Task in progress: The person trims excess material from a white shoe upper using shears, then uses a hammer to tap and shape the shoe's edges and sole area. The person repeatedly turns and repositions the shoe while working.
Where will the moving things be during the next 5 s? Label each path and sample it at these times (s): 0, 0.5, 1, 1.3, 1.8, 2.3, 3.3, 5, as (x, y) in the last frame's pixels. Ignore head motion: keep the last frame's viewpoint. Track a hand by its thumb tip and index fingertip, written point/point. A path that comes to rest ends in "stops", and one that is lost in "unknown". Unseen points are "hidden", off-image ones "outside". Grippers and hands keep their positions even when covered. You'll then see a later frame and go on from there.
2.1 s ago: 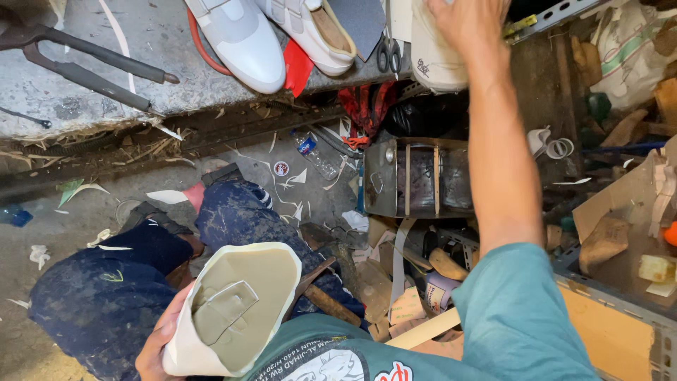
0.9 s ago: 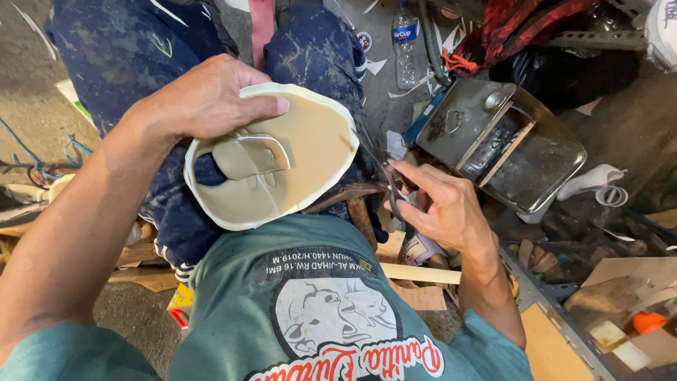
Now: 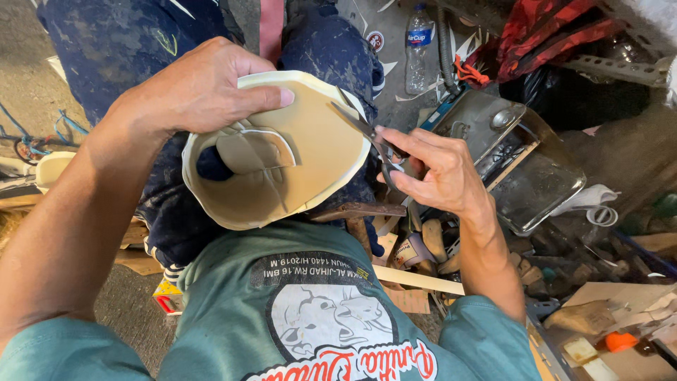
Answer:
white shoe upper with straps: (277, 150) (282, 150) (285, 151) (286, 152) (289, 153) (271, 158) (245, 206) (198, 133)
black-handled shears: (376, 140) (379, 135) (379, 128) (388, 127) (395, 109) outside outside outside
left hand: (289, 104)/(253, 118) (293, 104)/(253, 116) (296, 109)/(261, 120) (300, 112)/(267, 124) (302, 115)/(271, 124) (244, 115)/(239, 129) (63, 215)/(150, 174) (158, 160)/(167, 113)
right hand: (390, 176)/(383, 137) (397, 170)/(388, 133) (405, 161)/(389, 124) (414, 156)/(397, 123) (424, 143)/(412, 107) (657, 77)/outside (389, 246)/(409, 164) (507, 177)/outside

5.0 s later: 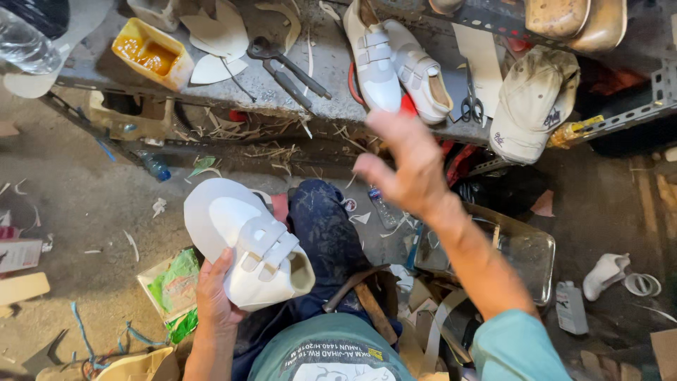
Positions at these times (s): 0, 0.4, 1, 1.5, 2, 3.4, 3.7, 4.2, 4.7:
white shoe upper with straps: (249, 243) (186, 257) (155, 255) (279, 208) (280, 217) stops
shoe last with tan insole: (556, 16) (400, 132) (272, 226) (221, 234) (217, 234) (230, 232) stops
left hand: (229, 259)/(232, 240) (171, 281)/(168, 267) (146, 287)/(142, 280) (270, 228)/(265, 211) (270, 236)/(264, 221) stops

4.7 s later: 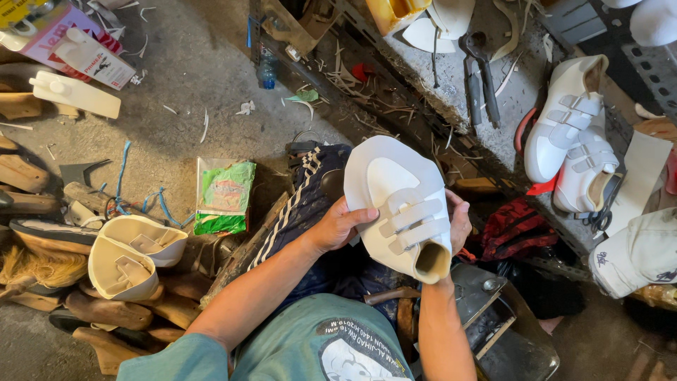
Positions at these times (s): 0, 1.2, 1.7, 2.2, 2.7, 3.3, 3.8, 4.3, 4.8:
white shoe upper with straps: (398, 207) (405, 211) (383, 211) (385, 209) (383, 206) (379, 204) stops
shoe last with tan insole: (333, 186) (342, 190) (435, 237) (431, 236) (431, 231) stops
left hand: (383, 217)/(387, 202) (389, 230)/(393, 218) (329, 197)/(329, 194) (324, 189)/(321, 189) (323, 187)/(319, 190) (325, 190)/(321, 192) (327, 183)/(320, 188) (326, 184)/(322, 189) (321, 181)/(317, 187)
right hand: (469, 210)/(443, 195) (419, 279)/(441, 266) (425, 250)/(439, 247) (424, 251)/(439, 226) (427, 245)/(438, 222) (427, 242)/(434, 222) stops

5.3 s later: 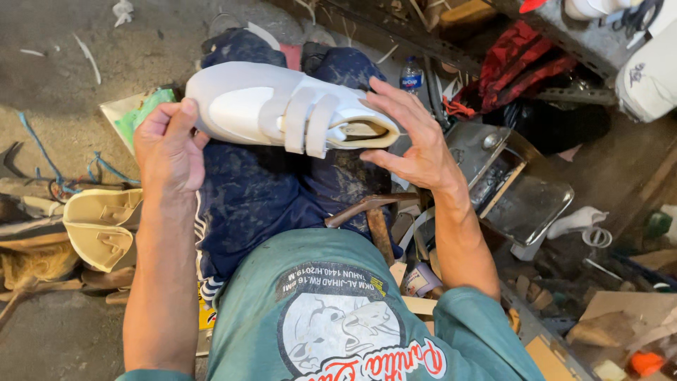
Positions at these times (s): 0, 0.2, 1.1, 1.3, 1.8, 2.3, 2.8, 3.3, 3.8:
white shoe upper with straps: (288, 109) (282, 108) (286, 112) (295, 113) (293, 115) (283, 119) (285, 118) (291, 130) (346, 176)
shoe last with tan insole: (360, 130) (353, 130) (358, 135) (365, 137) (369, 137) (368, 139) (369, 139) (364, 166) (354, 217)
left hand: (191, 107)/(191, 117) (184, 107)/(181, 118) (189, 112)/(186, 124) (190, 114)/(187, 125) (202, 110)/(199, 124) (202, 113)/(205, 124) (204, 112)/(206, 123) (216, 132)/(218, 142) (299, 265)/(259, 202)
right hand: (362, 158)/(370, 106) (396, 152)/(395, 101) (388, 171)/(410, 106) (382, 149)/(385, 121) (382, 151)/(386, 124) (381, 148)/(385, 122) (382, 148)/(388, 121) (310, 193)/(321, 164) (344, 223)/(371, 175)

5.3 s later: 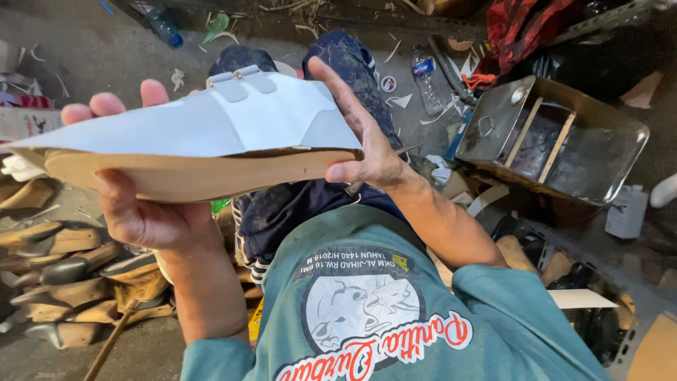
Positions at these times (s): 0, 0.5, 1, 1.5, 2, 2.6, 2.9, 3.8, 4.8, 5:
white shoe upper with straps: (206, 122) (198, 130) (159, 94) (134, 89) (118, 69) (131, 115) (161, 123) (250, 139) (210, 115) (192, 89)
shoe last with tan insole: (201, 175) (185, 183) (152, 133) (150, 126) (129, 103) (138, 119) (162, 125) (195, 117) hidden hidden
wooden-handled hammer: (354, 188) (354, 188) (392, 174) hidden hidden outside stops
metal lasting pincers: hidden hidden hidden hidden outside outside (580, 30) (376, 196) (316, 145) (293, 127)
left hand: (111, 180)/(73, 123) (125, 189)/(87, 139) (122, 132)/(92, 92) (140, 122)/(115, 82) (128, 104)/(111, 66) (146, 113)/(121, 73) (170, 125)/(147, 79) (309, 172)/(317, 142) (248, 141)/(230, 92) (224, 129)/(198, 64)
right hand: (328, 177)/(318, 70) (303, 170)/(290, 96) (395, 194)/(410, 185) outside outside outside (548, 51)/(602, 5) (387, 231)/(372, 217) (329, 182)/(328, 169) (298, 155)/(309, 146)

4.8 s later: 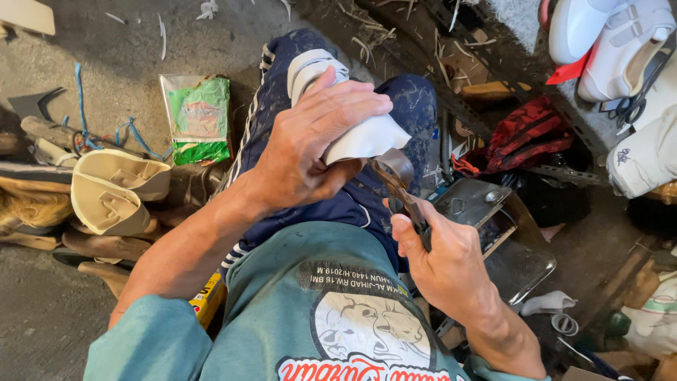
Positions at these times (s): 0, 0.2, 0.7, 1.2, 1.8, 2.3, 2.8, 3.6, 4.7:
white shoe upper with straps: (344, 116) (350, 89) (342, 122) (349, 115) (351, 128) (349, 87) (333, 67) (334, 112) (352, 166)
shoe last with tan insole: hidden hidden hidden hidden (314, 74) hidden hidden hidden (350, 110)
metal lasting pincers: (400, 185) (389, 159) (394, 209) (419, 212) (427, 231) (399, 158) (378, 134) (374, 186) hidden
left hand: (358, 155)/(384, 113) (348, 135)/(379, 76) (347, 178)/(380, 131) (359, 175)/(399, 133) (380, 179)/(412, 161) (356, 126)/(387, 75) (336, 103)/(359, 43) (357, 153)/(371, 108) (369, 253)/(379, 242)
right hand: (400, 225)/(394, 209) (386, 187)/(390, 181) (388, 223)/(393, 222) (418, 250)/(398, 233) (429, 268)/(411, 243) (395, 190)/(385, 174) (373, 161)/(373, 179) (364, 205)/(370, 213) (438, 171)/(449, 143)

